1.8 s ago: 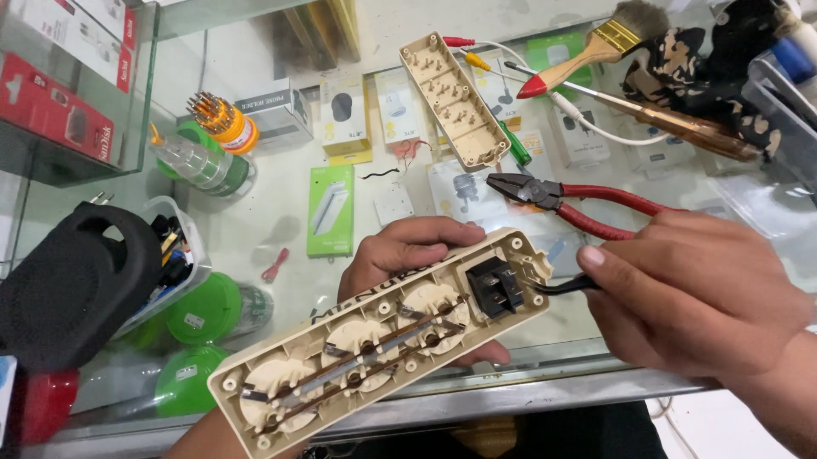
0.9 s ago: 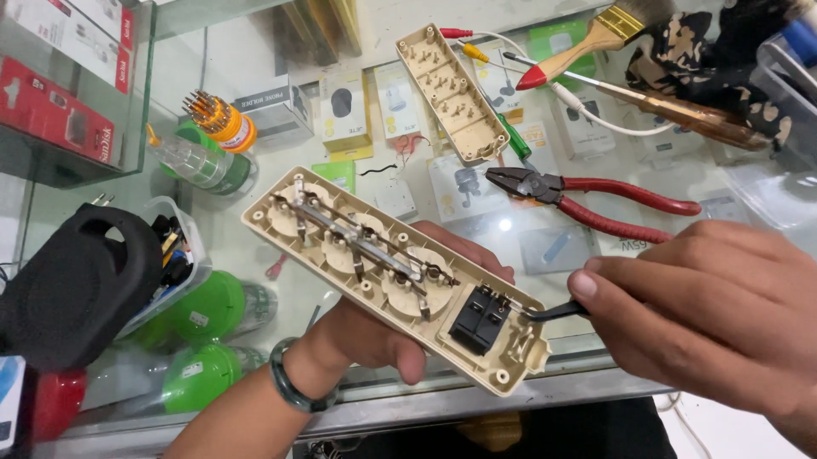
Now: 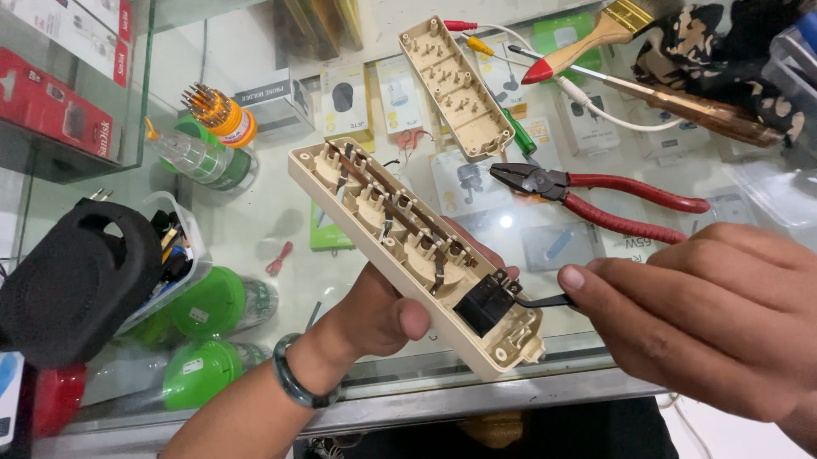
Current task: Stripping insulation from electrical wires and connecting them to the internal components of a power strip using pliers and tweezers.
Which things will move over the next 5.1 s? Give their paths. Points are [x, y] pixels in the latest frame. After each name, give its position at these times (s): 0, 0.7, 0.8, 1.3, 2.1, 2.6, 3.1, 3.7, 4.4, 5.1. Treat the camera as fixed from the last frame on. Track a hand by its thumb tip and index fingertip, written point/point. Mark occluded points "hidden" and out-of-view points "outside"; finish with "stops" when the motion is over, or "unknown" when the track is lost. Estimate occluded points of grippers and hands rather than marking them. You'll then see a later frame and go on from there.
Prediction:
beige power strip body with black switch: [411, 258] [413, 249] [413, 249] [409, 241] [396, 226] [369, 239] [328, 212] [374, 119] [413, 185] [280, 134]
black tweezers: [557, 301] [557, 265] [557, 264] [557, 265] [550, 250] [649, 108] [559, 107] [537, 121] [494, 145] [552, 130]
left hand: [415, 322]/[482, 253] [421, 303]/[474, 242] [421, 305]/[474, 241] [427, 296]/[467, 227] [458, 270]/[473, 231] [456, 246]/[432, 166] [425, 223]/[382, 143] [377, 157]/[340, 94] [429, 199]/[411, 123] [254, 111]/[291, 85]
right hand: [586, 312]/[564, 280] [577, 275]/[568, 248] [577, 275]/[569, 247] [597, 267]/[571, 244] [571, 245]/[575, 250] [652, 125]/[643, 111] [546, 117]/[562, 108] [458, 170]/[537, 113] [454, 185]/[492, 171] [559, 212]/[593, 161]

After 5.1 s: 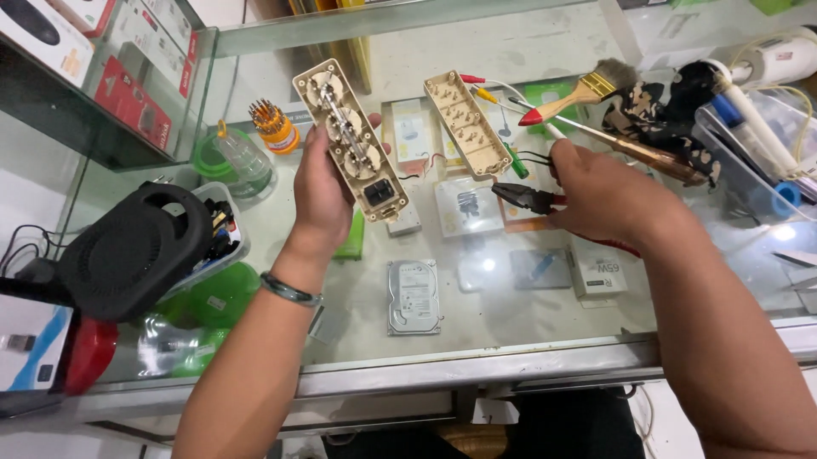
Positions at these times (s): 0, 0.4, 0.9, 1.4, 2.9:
beige power strip body with black switch: [350, 140] [400, 172] [459, 241] [453, 233] [453, 233]
black tweezers: [543, 159] [540, 118] [497, 184] [494, 191] [494, 191]
red-handled pliers: [568, 210] [562, 179] [578, 190] stops
short black wire scrap: [403, 180] [403, 180] [403, 180] hidden [397, 157]
left hand: [322, 125]/[349, 110] [382, 159]/[394, 161] [453, 223]/[446, 211] [402, 188]/[414, 173] [387, 187]/[400, 159]
right hand: [545, 225]/[572, 187] [530, 163]/[573, 153] [507, 194]/[514, 182] [534, 168]/[531, 169] unknown

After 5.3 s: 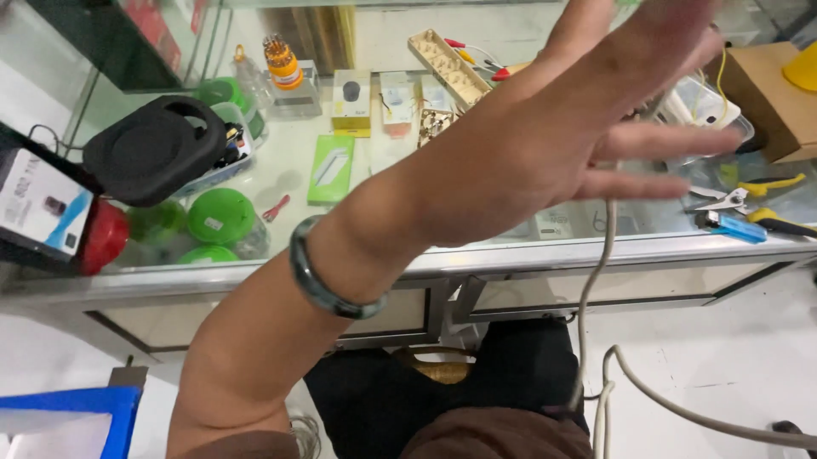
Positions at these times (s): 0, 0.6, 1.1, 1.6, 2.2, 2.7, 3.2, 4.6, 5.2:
beige power strip body with black switch: [437, 125] [437, 125] [437, 125] [437, 125] [437, 125] [435, 151] [411, 85] [409, 97] [407, 88]
off-white power cable with stripped wires: hidden [702, 414] outside [520, 187] [585, 173] [567, 243] [546, 237] [504, 184] [507, 187]
left hand: [644, 36]/outside [765, 266]/outside [728, 324]/[744, 376] [418, 116]/[447, 116] [594, 260]/[597, 250] [463, 190]/[412, 147] [409, 86]/[428, 78] [404, 90]/[395, 91] [410, 91]/[392, 84]

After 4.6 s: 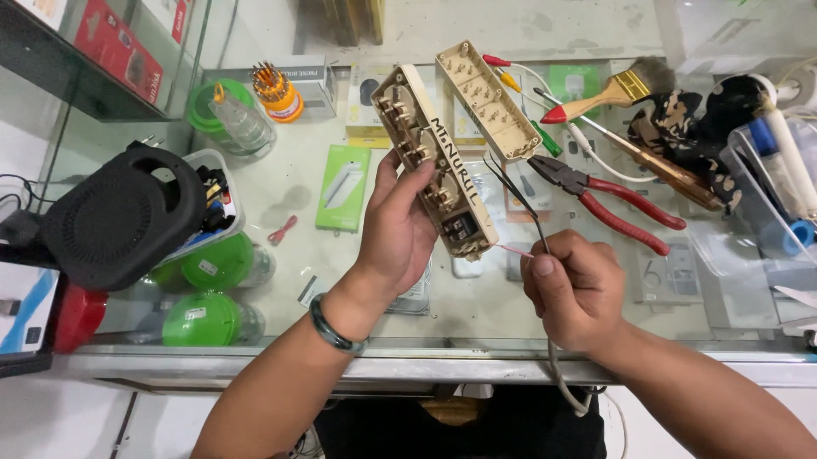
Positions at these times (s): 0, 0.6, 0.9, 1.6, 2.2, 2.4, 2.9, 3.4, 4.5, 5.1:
beige power strip body with black switch: [434, 162] [431, 154] [434, 153] [446, 145] [461, 148] [480, 162] [495, 177] [497, 178] [493, 168] [485, 163]
off-white power cable with stripped wires: [549, 312] [552, 310] [551, 311] [558, 311] [566, 316] [573, 324] [580, 330] [577, 330] [570, 330] [571, 325]
left hand: [428, 159]/[417, 143] [434, 165]/[414, 138] [435, 171]/[411, 139] [447, 192]/[414, 132] [446, 193]/[436, 129] [454, 204]/[464, 139] [464, 217]/[482, 154] [464, 219]/[478, 152] [473, 227]/[478, 144] [476, 232]/[471, 137]
right hand: [545, 255]/[529, 276] [532, 234]/[520, 248] [531, 232]/[520, 248] [552, 219]/[533, 237] [572, 239]/[570, 266] [584, 262]/[577, 286] [593, 284]/[569, 287] [578, 284]/[560, 288] [561, 271]/[554, 286] [558, 264]/[549, 281]

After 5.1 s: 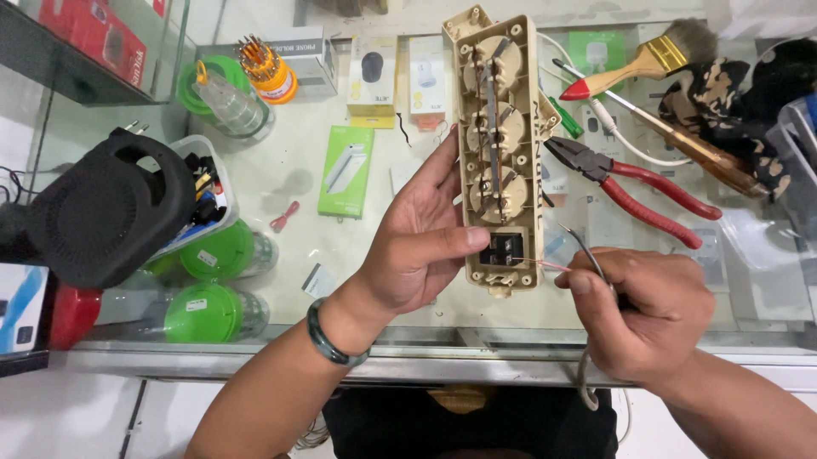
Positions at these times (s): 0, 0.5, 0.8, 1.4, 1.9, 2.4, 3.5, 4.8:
beige power strip body with black switch: [497, 153] [485, 144] [485, 145] [482, 139] [479, 140] [483, 161] [507, 167] [519, 155]
off-white power cable with stripped wires: [592, 338] [589, 337] [588, 339] [588, 331] [585, 326] [572, 331] [576, 342] [568, 350]
left hand: [485, 235]/[481, 122] [490, 239]/[466, 102] [494, 243]/[470, 99] [491, 243]/[439, 104] [491, 238]/[436, 104] [489, 246]/[440, 115] [478, 253]/[481, 122] [481, 276]/[486, 196]
right hand: [579, 270]/[567, 286] [577, 254]/[563, 270] [577, 254]/[563, 270] [561, 240]/[550, 275] [553, 235]/[544, 272] [540, 249]/[543, 278] [549, 263]/[537, 285] [523, 279]/[526, 296]

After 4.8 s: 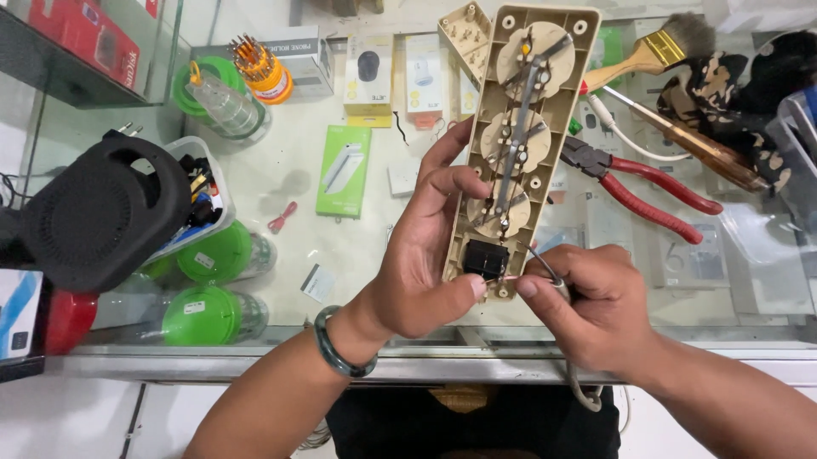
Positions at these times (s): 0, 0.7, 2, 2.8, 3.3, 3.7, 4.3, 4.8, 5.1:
beige power strip body with black switch: [520, 153] [510, 138] [511, 137] [519, 138] [524, 137] [523, 139] stops
off-white power cable with stripped wires: [572, 351] [573, 340] [572, 333] [577, 338] stops
left hand: [482, 277]/[486, 195] [484, 262]/[478, 184] [491, 267]/[489, 162] [490, 268]/[492, 168] [489, 268]/[495, 179] [492, 271]/[492, 174] [487, 272]/[492, 169] [484, 271]/[493, 165] [483, 269]/[489, 161]
right hand: [525, 279]/[528, 296] [529, 269]/[527, 290] [539, 259]/[543, 287] [532, 263]/[546, 299] stops

